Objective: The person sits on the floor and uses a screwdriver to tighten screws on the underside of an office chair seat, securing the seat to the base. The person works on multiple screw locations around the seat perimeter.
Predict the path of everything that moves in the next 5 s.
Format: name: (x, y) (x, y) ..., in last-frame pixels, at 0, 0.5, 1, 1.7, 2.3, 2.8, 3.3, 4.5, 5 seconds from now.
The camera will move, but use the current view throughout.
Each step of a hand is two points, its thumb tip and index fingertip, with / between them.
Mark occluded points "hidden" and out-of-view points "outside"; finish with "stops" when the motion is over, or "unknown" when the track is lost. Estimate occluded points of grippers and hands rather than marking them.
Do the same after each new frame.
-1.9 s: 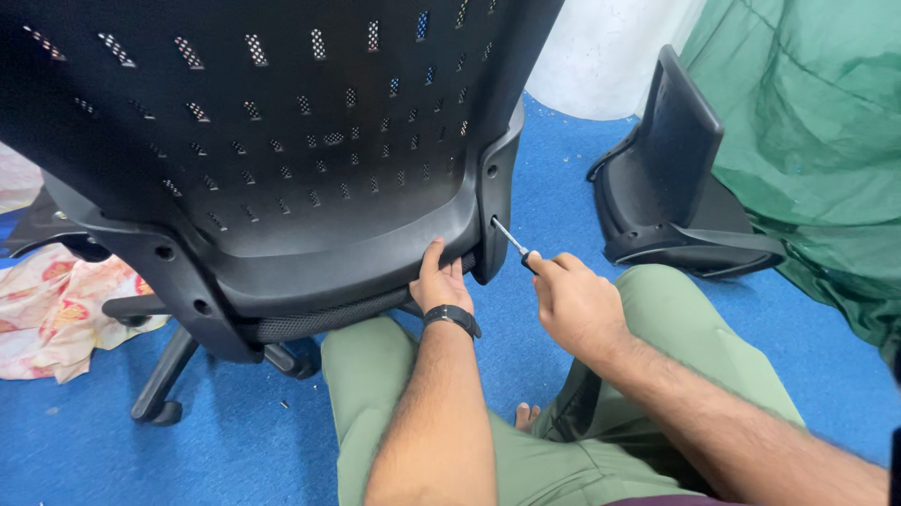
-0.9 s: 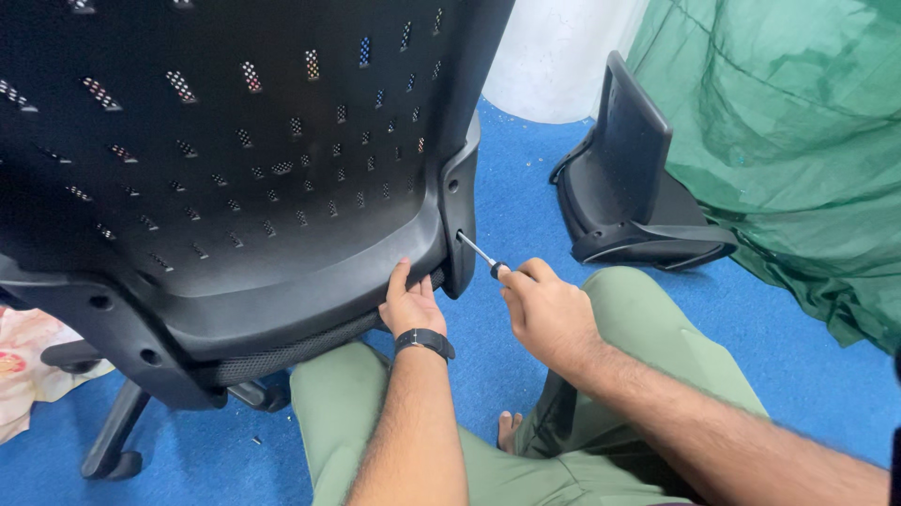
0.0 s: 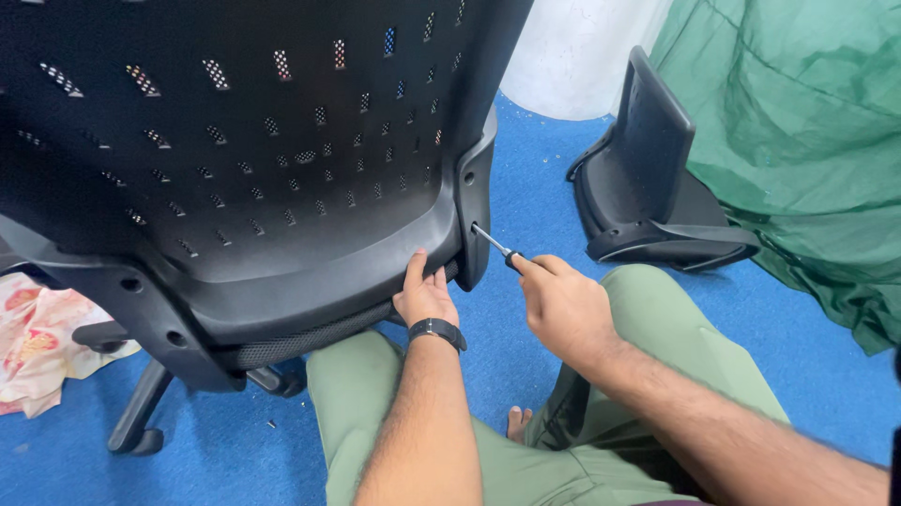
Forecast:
black-handled screwdriver: (511, 259) (524, 266) (512, 260) (505, 273) (512, 273) (506, 271) (510, 277) (494, 279) (493, 274)
black mesh office chair with wheeled base: (279, 204) (276, 201) (275, 201) (276, 206) (274, 213) (273, 211) (267, 219) (260, 231) (259, 230)
left hand: (421, 252)/(416, 252) (419, 253)/(416, 253) (419, 251)/(416, 253) (414, 247)/(412, 251) (414, 250)/(415, 254) (410, 250)/(410, 254) (407, 252)/(408, 257) (397, 259)/(396, 259) (396, 265)/(395, 265)
right hand: (523, 282)/(516, 260) (526, 261)/(517, 258) (519, 282)/(517, 257) (509, 286)/(511, 271) (517, 265)/(509, 270) (510, 291)/(510, 265) (514, 275)/(506, 273) (495, 277)/(497, 276) (495, 282)/(505, 274)

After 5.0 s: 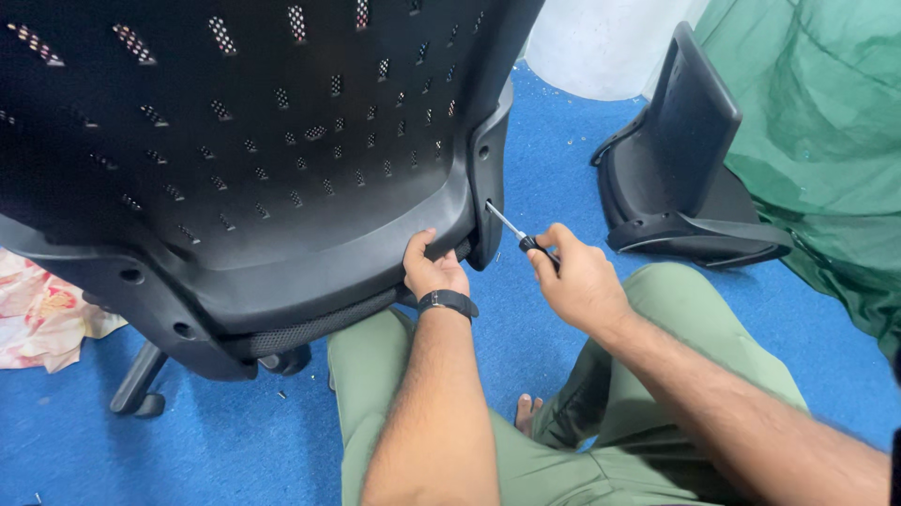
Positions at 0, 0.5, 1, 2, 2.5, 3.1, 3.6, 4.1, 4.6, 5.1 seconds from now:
black-handled screwdriver: (531, 246) (529, 259) (523, 254) (526, 267) (522, 263) (529, 271) (525, 275) (518, 271) (520, 266) (528, 277)
left hand: (427, 231)/(425, 231) (424, 236)/(420, 235) (392, 226)/(398, 223) (375, 234)/(391, 231) (372, 233)/(393, 232) (371, 232)/(391, 234) (373, 232)/(390, 235) (368, 235)/(381, 230) (360, 236)/(384, 238) (349, 237)/(366, 233)
right hand: (533, 255)/(543, 247) (534, 248)/(535, 265) (524, 268)/(528, 242) (534, 252)/(515, 271) (525, 267)/(516, 279) (531, 253)/(527, 281) (517, 270)/(518, 284) (517, 266)/(511, 282) (517, 255)/(509, 280) (530, 265)/(521, 292)

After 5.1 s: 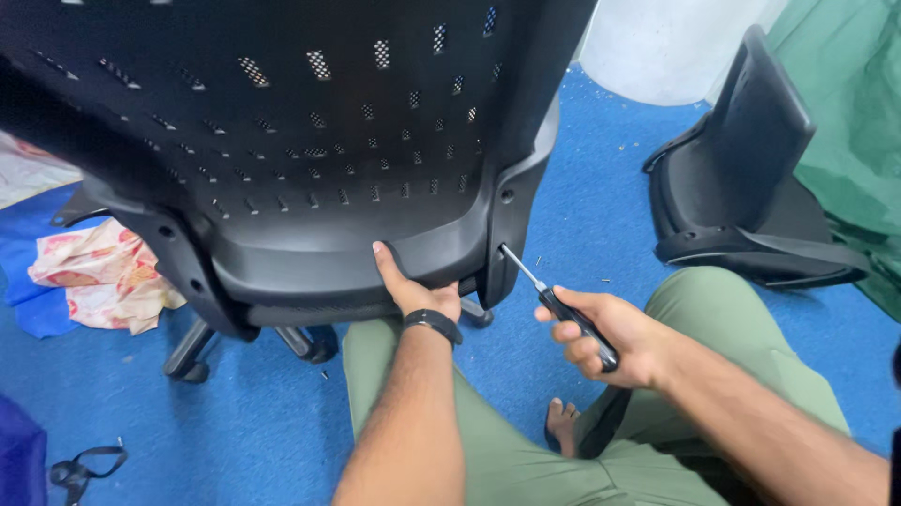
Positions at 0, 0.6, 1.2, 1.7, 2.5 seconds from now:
black-handled screwdriver: (555, 304) (576, 242) (485, 318) (492, 381) (508, 275)
black mesh office chair with wheeled base: (324, 194) (370, 193) (371, 240) (459, 240) (456, 239)
left hand: (378, 247)/(398, 243) (236, 245)/(239, 278) (405, 300)/(378, 285) (302, 306)/(208, 282) (208, 289)/(155, 268)
right hand: (558, 291)/(546, 318) (581, 274)/(591, 265) (487, 374)/(469, 305) (487, 414)/(476, 366) (545, 313)/(538, 243)

